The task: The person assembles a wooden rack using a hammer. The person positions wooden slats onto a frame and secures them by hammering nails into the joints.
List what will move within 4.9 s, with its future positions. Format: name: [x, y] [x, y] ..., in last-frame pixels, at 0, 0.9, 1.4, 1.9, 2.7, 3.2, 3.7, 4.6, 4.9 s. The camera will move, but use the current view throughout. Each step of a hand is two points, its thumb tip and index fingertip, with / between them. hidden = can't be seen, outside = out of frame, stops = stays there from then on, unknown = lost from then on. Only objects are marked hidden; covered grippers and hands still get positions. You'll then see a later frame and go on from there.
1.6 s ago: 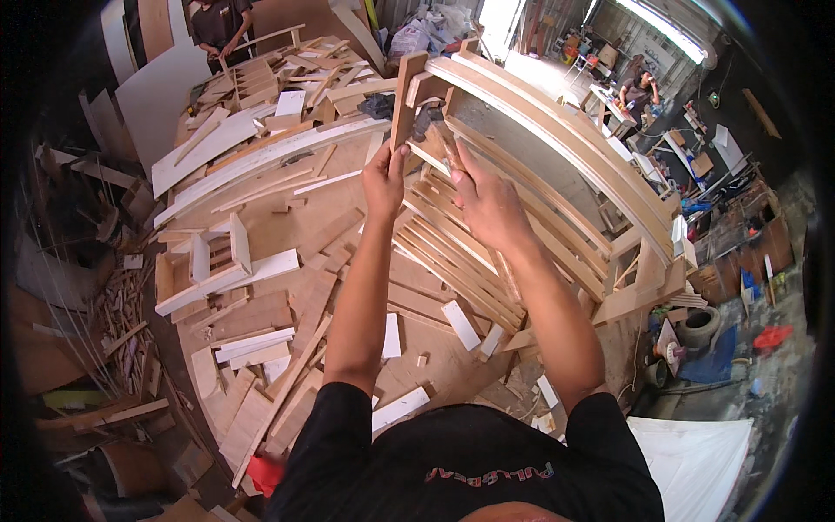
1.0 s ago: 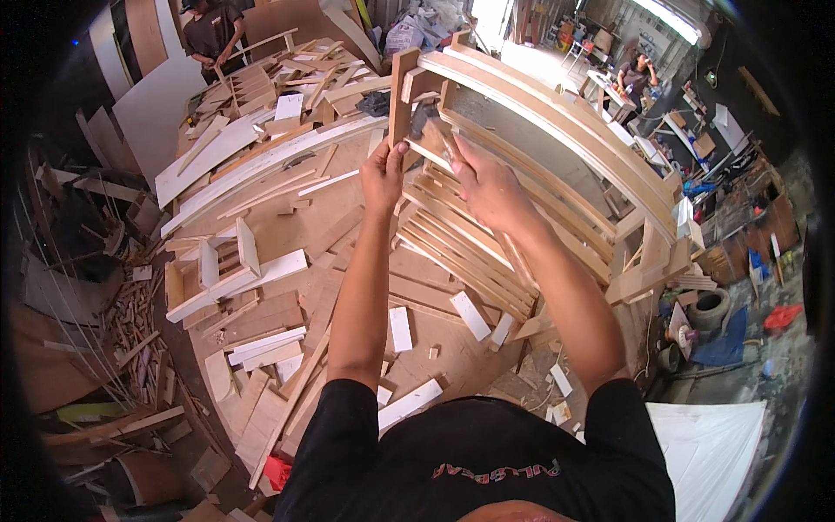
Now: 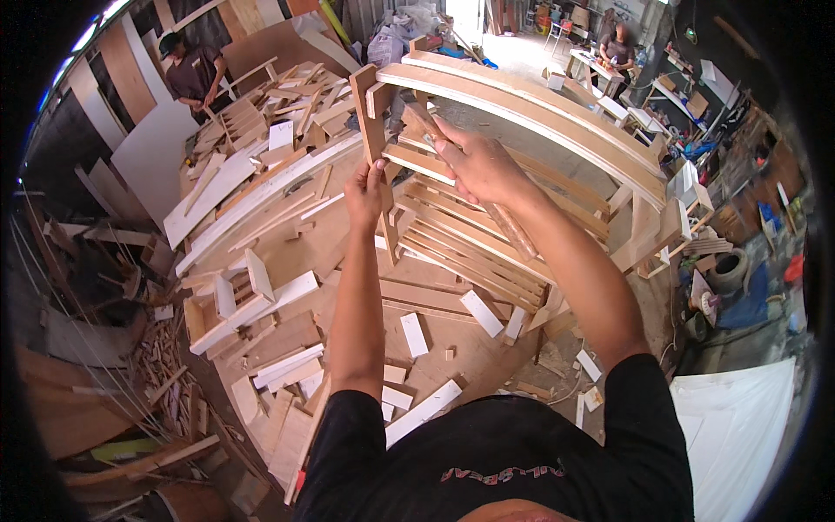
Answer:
claw hammer with wooden handle: [450, 150] [454, 147] [445, 171] [451, 152] [450, 152] [448, 151] [445, 148] [460, 176] [493, 317]
left hand: [381, 159]/[388, 164] [379, 159]/[384, 160] [376, 158]/[381, 165] [382, 156]/[387, 167] [382, 156]/[388, 164] [381, 159]/[387, 166] [379, 160]/[386, 166] [374, 174]/[375, 174] [406, 262]/[404, 251]
right hand: [435, 150]/[432, 122] [437, 144]/[428, 126] [425, 152]/[420, 128] [433, 147]/[427, 121] [439, 144]/[428, 120] [439, 154]/[430, 125] [439, 145]/[426, 119] [455, 181]/[451, 144] [497, 339]/[497, 308]

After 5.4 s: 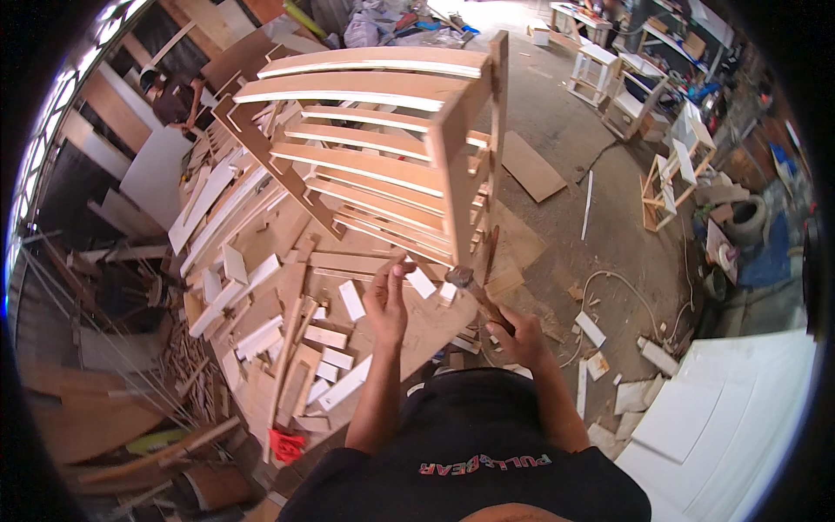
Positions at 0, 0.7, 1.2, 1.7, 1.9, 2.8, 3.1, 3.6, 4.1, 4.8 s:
claw hammer with wooden handle: [488, 305] [547, 212] [502, 184] [494, 181] [494, 176] [502, 174] [503, 172] [533, 171] [546, 154] [485, 134]
left hand: [397, 268]/[403, 255] [389, 208]/[389, 205] [408, 204]/[406, 200] [396, 214]/[371, 212] [403, 209]/[378, 205] [389, 199]/[373, 196] [392, 201]/[382, 200] [395, 218]/[377, 213] [503, 221]/[479, 232] [534, 107]/[521, 105]
right hand: [490, 327]/[494, 306] [563, 218]/[545, 224] [521, 189]/[492, 183] [507, 176]/[470, 161] [508, 179]/[471, 157] [521, 183]/[490, 154] [521, 182]/[491, 153] [552, 181]/[525, 146] [559, 165]/[539, 155] [514, 132]/[506, 143]

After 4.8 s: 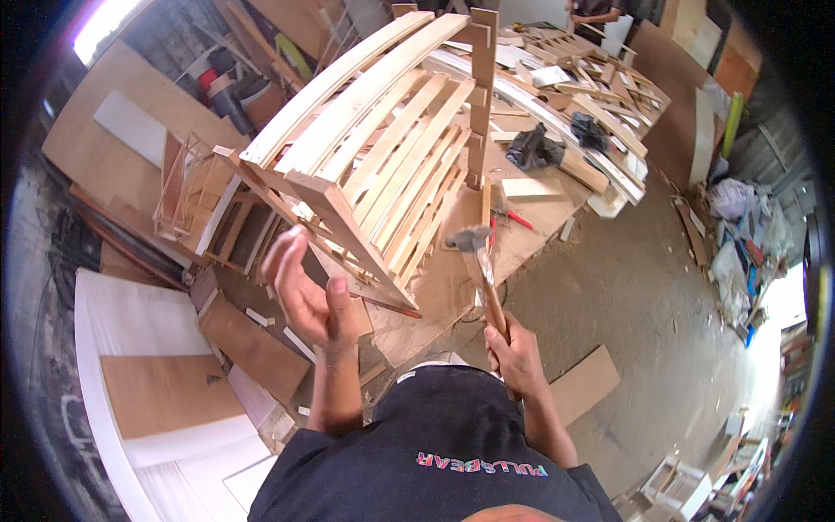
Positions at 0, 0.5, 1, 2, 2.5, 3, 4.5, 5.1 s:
claw hammer with wooden handle: [489, 290] [397, 190] [368, 198] [362, 191] [389, 179] [400, 199] [398, 222] [415, 223]
left hand: [329, 272]/[294, 236] [313, 211]/[294, 187] [309, 223]/[289, 197] [292, 241]/[275, 204] [286, 260]/[264, 247] [274, 253]/[261, 240] [267, 197]/[237, 186] [284, 228]/[261, 217]
right hand: [488, 328]/[486, 321] [421, 202]/[398, 180] [375, 202]/[349, 180] [367, 190]/[337, 183] [397, 178]/[366, 170] [425, 207]/[394, 193] [399, 210]/[397, 222] [421, 213]/[412, 224]

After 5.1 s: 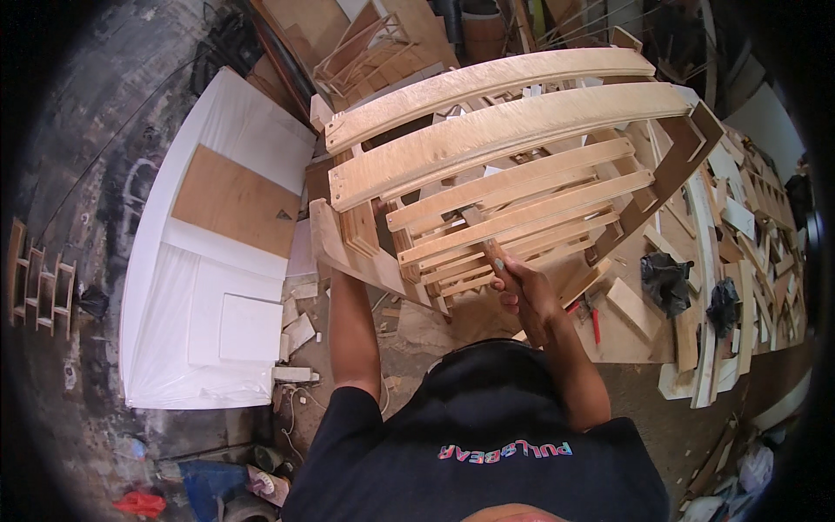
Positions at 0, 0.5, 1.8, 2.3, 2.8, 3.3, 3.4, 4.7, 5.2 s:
claw hammer with wooden handle: [497, 260] [498, 258] [537, 286] [504, 207] [459, 200] [454, 201] [460, 195] [452, 204] [460, 201]
left hand: [365, 190]/[356, 163] [372, 184]/[361, 158] [381, 174]/[366, 153] [381, 194]/[372, 179] [387, 188]/[381, 178] [385, 188]/[378, 173] [383, 187]/[376, 170] [374, 195]/[368, 176] [374, 190]/[369, 174]
right hand: [508, 257]/[494, 257] [508, 258]/[493, 258] [552, 341]/[544, 290] [506, 215]/[494, 216] [450, 205]/[440, 174] [448, 203]/[432, 170] [444, 195]/[428, 167] [447, 211]/[422, 176] [451, 205]/[442, 170]

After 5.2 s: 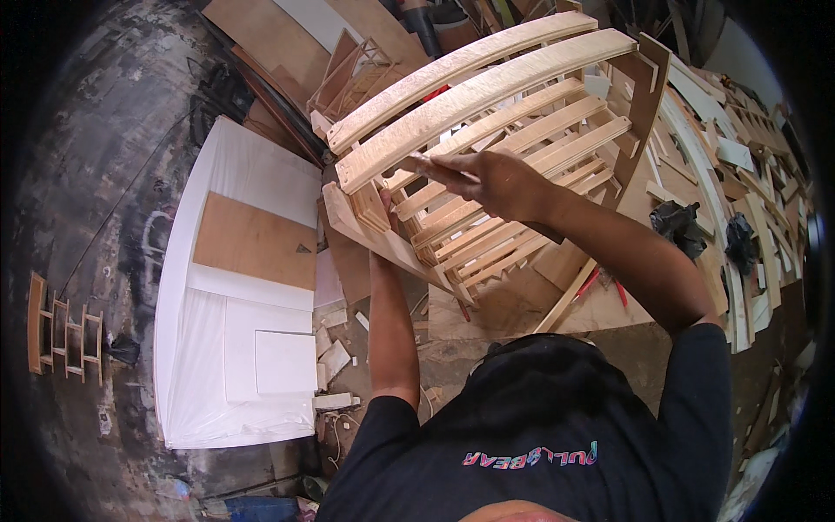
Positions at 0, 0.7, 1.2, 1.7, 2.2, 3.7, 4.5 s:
right hand: [451, 185]/[438, 157] [434, 182]/[411, 151] [448, 190]/[431, 166] [443, 177]/[431, 165] [430, 162]/[417, 158] [449, 188]/[423, 155] [451, 181]/[428, 148]

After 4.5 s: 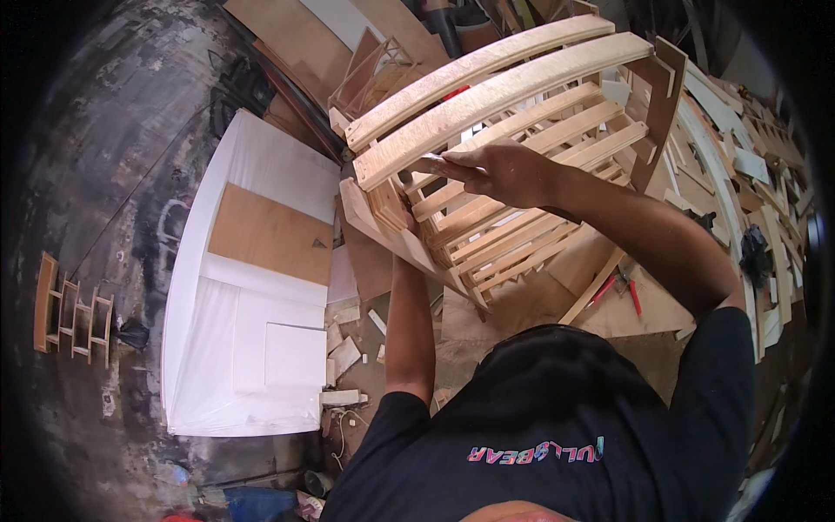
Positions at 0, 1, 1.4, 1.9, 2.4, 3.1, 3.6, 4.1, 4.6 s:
claw hammer with wooden handle: [470, 175] [465, 179] [466, 179] [470, 166] [478, 171] [470, 147] [460, 134] [478, 132] [466, 147]
left hand: [389, 197]/[393, 181] [387, 196]/[393, 178] [388, 198]/[393, 180] [387, 198]/[393, 180] [383, 204]/[387, 184] [346, 235]/[311, 196] [336, 203]/[365, 177] [338, 205]/[368, 182] [337, 202]/[357, 170]
right hand: [469, 179]/[446, 146] [469, 187]/[444, 159] [463, 183]/[437, 157] [468, 183]/[438, 154] [482, 181]/[459, 151] [485, 159]/[475, 150] [455, 142]/[437, 123] [454, 132]/[436, 115] [479, 148]/[452, 131]

